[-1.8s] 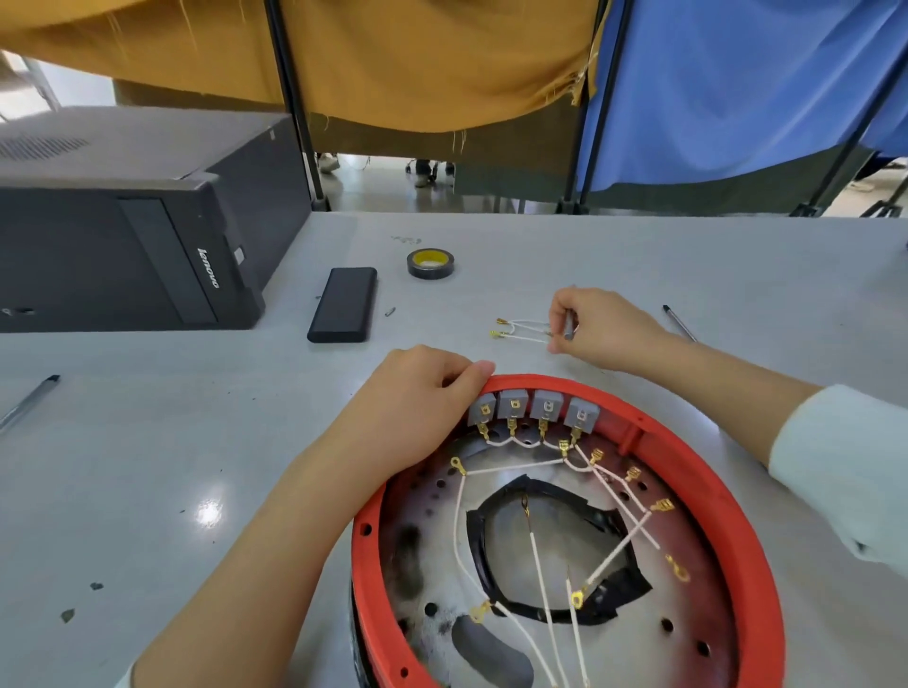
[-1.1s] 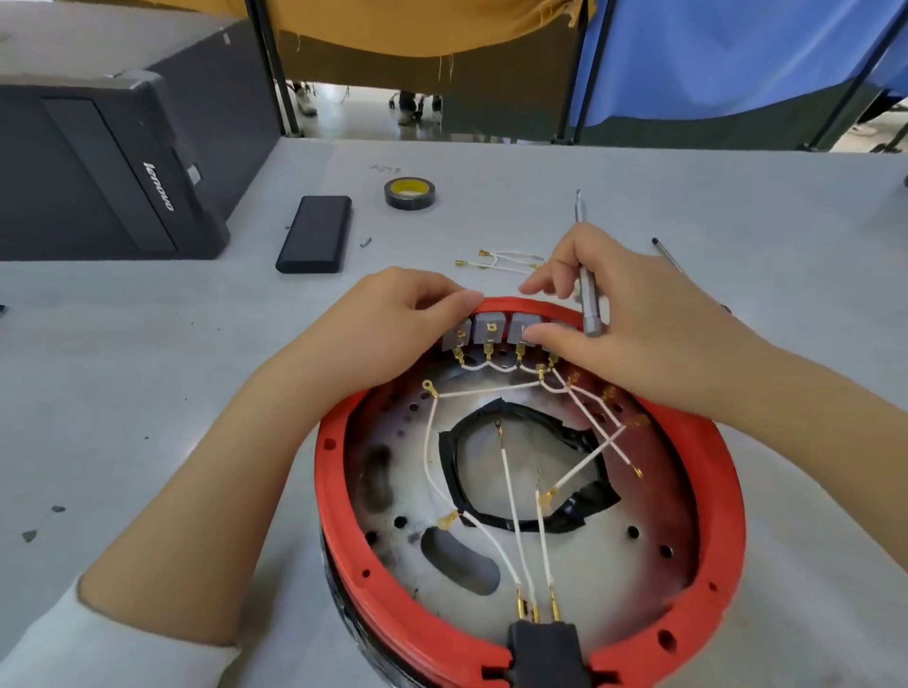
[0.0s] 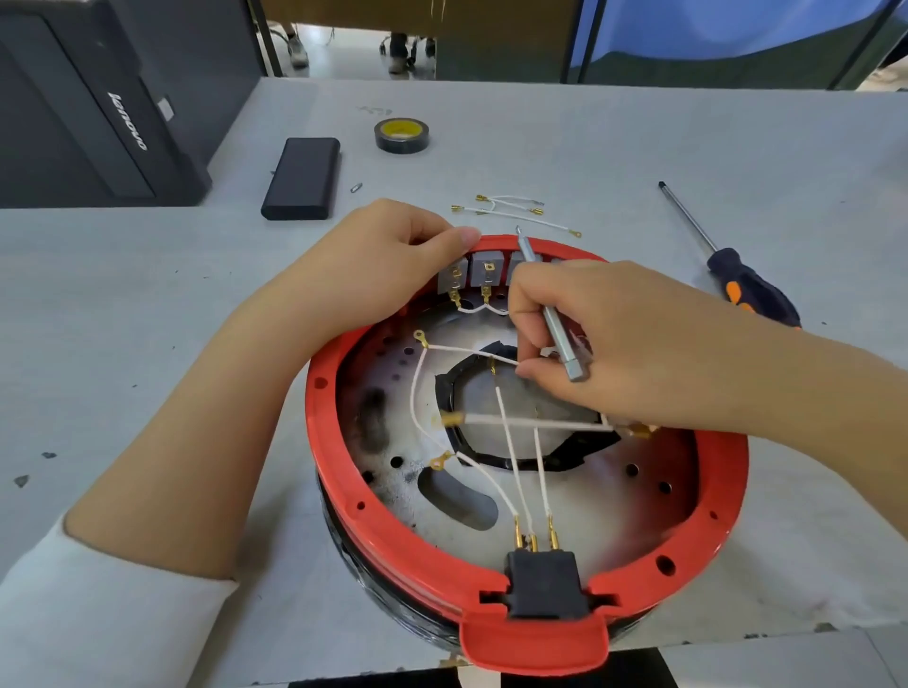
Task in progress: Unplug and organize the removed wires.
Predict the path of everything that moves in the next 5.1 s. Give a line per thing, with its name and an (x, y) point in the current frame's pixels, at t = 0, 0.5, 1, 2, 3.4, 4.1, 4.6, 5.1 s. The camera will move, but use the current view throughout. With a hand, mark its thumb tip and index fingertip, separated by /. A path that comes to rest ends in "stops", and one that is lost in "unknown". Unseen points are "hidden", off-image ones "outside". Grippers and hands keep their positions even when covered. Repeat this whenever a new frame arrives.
slim silver metal pry tool: (552, 319) (612, 340) (633, 208) (591, 203) (585, 210) (576, 208) (572, 215) (568, 211)
round red-rimmed cooker base: (525, 433) (508, 413) (502, 408) (513, 401) (508, 400) stops
left hand: (476, 215)/(438, 254) (441, 208)/(414, 244) (422, 212)/(411, 244) (444, 220)/(460, 210) stops
right hand: (525, 366)/(545, 347) (574, 394)/(584, 383) (545, 176)/(537, 240) (525, 191)/(575, 218) (513, 195)/(569, 223) (524, 206)/(555, 229) stops

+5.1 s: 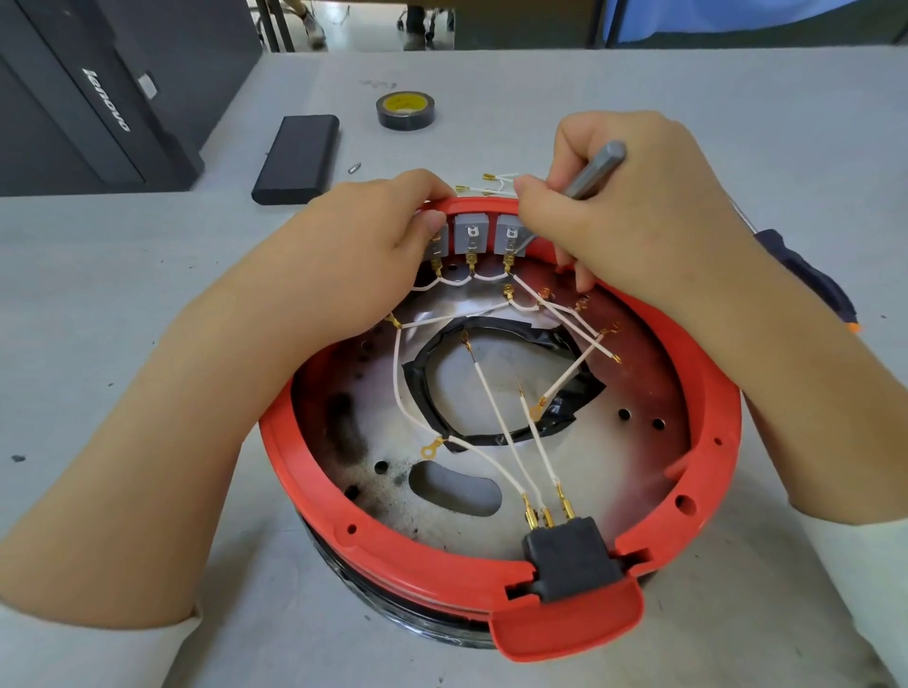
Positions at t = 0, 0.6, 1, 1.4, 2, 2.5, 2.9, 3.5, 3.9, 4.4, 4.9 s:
slim silver metal pry tool: (577, 187) (570, 168) (548, 210) (555, 184) (562, 154) (554, 183) (549, 189) (555, 164) (544, 194) (553, 185) (555, 176)
right hand: (520, 178)/(558, 209) (509, 156)/(549, 206) (470, 192)/(533, 215) (487, 169)/(551, 211) (508, 150)/(549, 201) (488, 161)/(549, 210) (481, 176)/(545, 217) (496, 157)/(548, 202) (478, 183)/(553, 214) (488, 168)/(545, 213) (491, 165)/(551, 207)

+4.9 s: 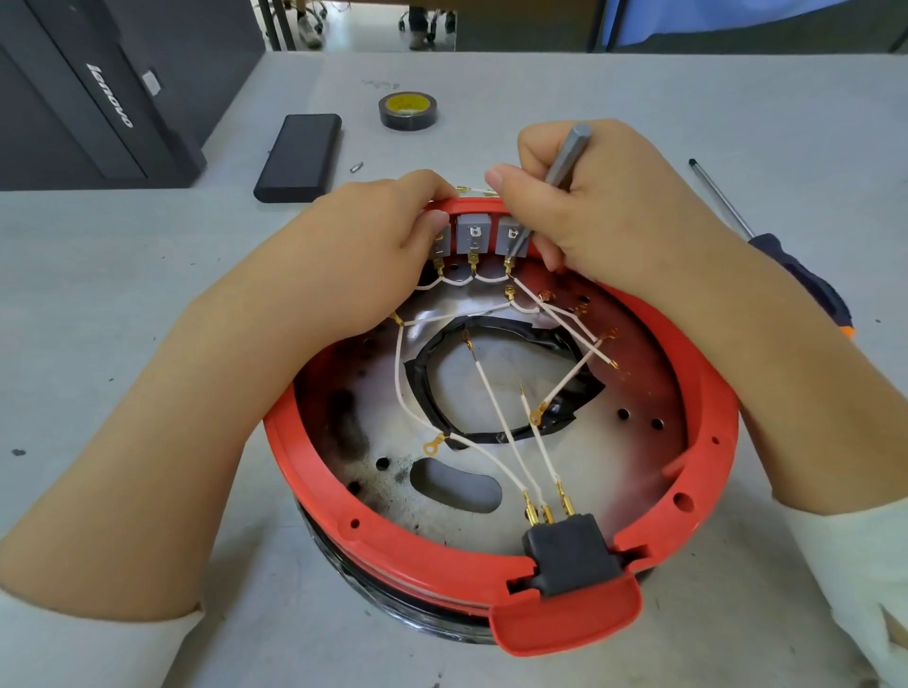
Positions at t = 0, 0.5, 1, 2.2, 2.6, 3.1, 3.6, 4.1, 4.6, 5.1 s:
slim silver metal pry tool: (556, 177) (560, 182) (560, 164) (554, 177) (539, 199) (552, 179) (545, 193) (543, 194) (543, 183) (550, 188)
right hand: (494, 166)/(553, 208) (494, 161)/(557, 208) (498, 158)/(554, 203) (499, 159)/(553, 207) (477, 186)/(553, 215) (497, 160)/(558, 203) (489, 181)/(558, 217) (469, 186)/(517, 226) (466, 176)/(516, 212) (482, 177)/(519, 200)

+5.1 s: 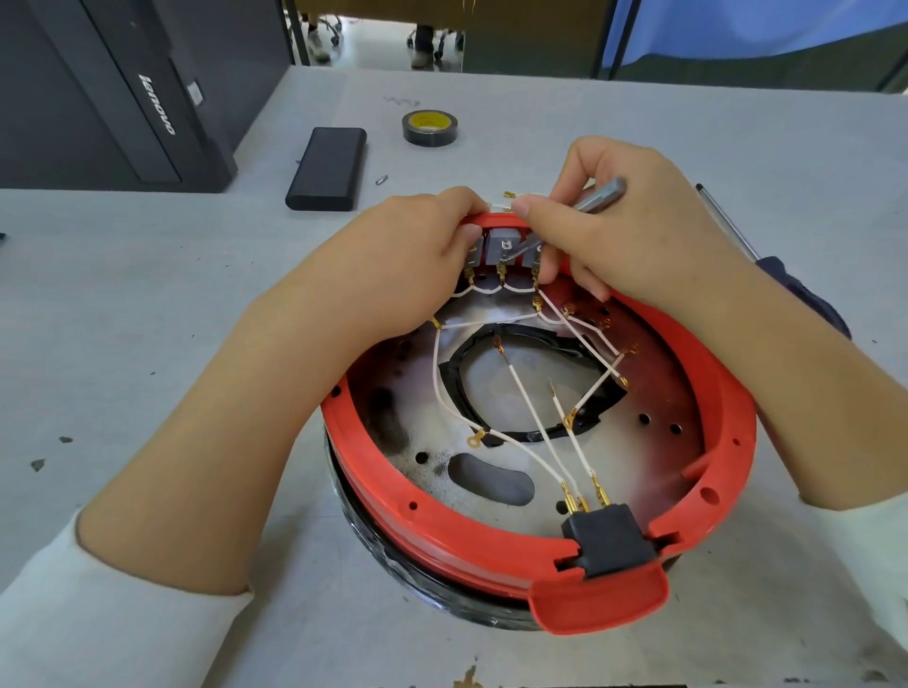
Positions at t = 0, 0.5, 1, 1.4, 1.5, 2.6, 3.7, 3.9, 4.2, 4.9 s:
slim silver metal pry tool: (582, 209) (578, 188) (572, 195) (572, 176) (573, 189) (533, 183) (518, 222) (508, 237) (530, 186) (508, 200)
left hand: (474, 214)/(485, 205) (470, 213)/(484, 204) (471, 213)/(484, 202) (471, 213)/(484, 204) (471, 214)/(485, 203) (472, 214)/(483, 205) (464, 217)/(467, 233) (446, 226)/(447, 247) (471, 218)/(485, 210) (470, 217)/(469, 230)
right hand: (518, 196)/(552, 219) (514, 191)/(559, 203) (518, 178)/(558, 204) (524, 179)/(558, 203) (518, 166)/(559, 205) (483, 156)/(535, 201) (462, 195)/(507, 214) (448, 219)/(489, 232) (479, 159)/(533, 201) (461, 178)/(514, 219)

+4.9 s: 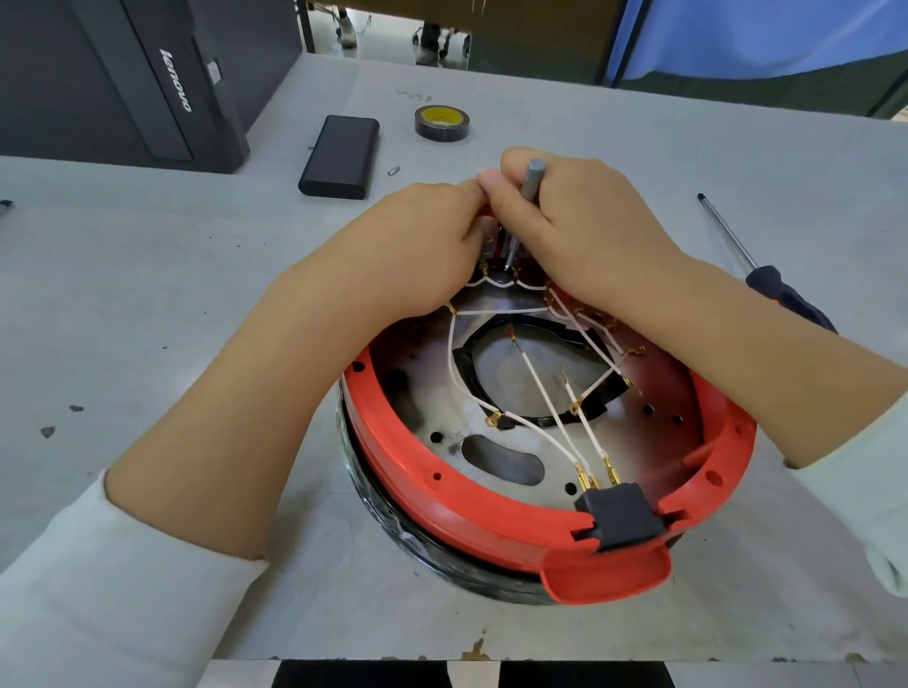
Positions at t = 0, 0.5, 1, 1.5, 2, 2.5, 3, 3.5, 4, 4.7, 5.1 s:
slim silver metal pry tool: (528, 194) (524, 216) (552, 188) (540, 205) (533, 198) (557, 182) (579, 174) (639, 202) (629, 200) (610, 204) (613, 201)
round red-rimmed cooker base: (549, 390) (548, 391) (547, 390) (548, 390) (547, 393) (542, 394) (536, 394) (539, 415) (554, 423) (550, 430) (549, 431)
left hand: (488, 210)/(485, 223) (473, 213)/(466, 236) (488, 206)/(495, 205) (481, 205)/(473, 233) (485, 210)/(490, 207) (490, 208)/(502, 198) (490, 207)/(505, 197) (530, 219)/(548, 220) (530, 223)/(550, 226) (535, 226)/(563, 227) (535, 224)/(564, 226)
right hand: (484, 171)/(534, 214) (470, 196)/(509, 212) (505, 152)/(543, 200) (481, 180)/(524, 203) (491, 166)/(530, 220) (513, 154)/(559, 204) (537, 139)/(574, 202) (594, 161)/(615, 213) (565, 183)/(608, 213) (538, 192)/(589, 225) (551, 182)/(594, 222)

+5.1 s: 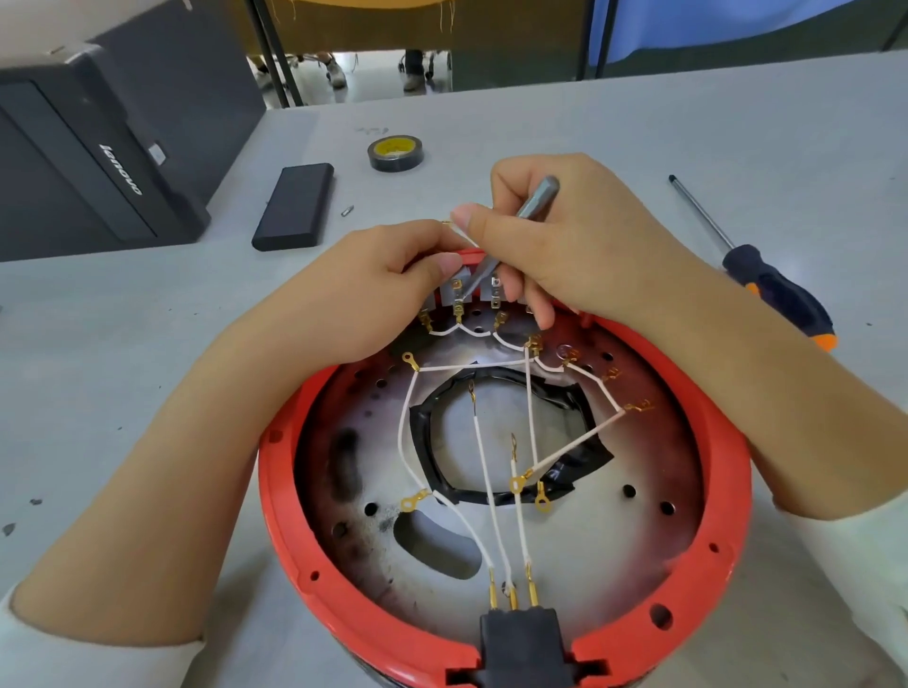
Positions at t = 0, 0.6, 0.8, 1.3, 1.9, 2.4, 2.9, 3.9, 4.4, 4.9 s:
slim silver metal pry tool: (521, 217) (522, 211) (516, 215) (513, 209) (515, 213) (512, 205) (506, 214) (494, 216) (439, 213) (415, 234)
left hand: (457, 250)/(492, 246) (458, 250)/(491, 251) (459, 251)/(497, 243) (460, 248)/(487, 244) (460, 247)/(486, 250) (459, 243)/(485, 246) (460, 247)/(491, 250) (448, 250)/(490, 241) (431, 244)/(461, 248) (412, 262)/(446, 271)
right hand: (454, 208)/(504, 243) (458, 205)/(503, 239) (450, 214)/(498, 245) (455, 212)/(499, 253) (455, 203)/(496, 240) (449, 206)/(496, 257) (442, 211)/(491, 247) (428, 217)/(463, 255) (387, 198)/(454, 248) (362, 229)/(423, 262)

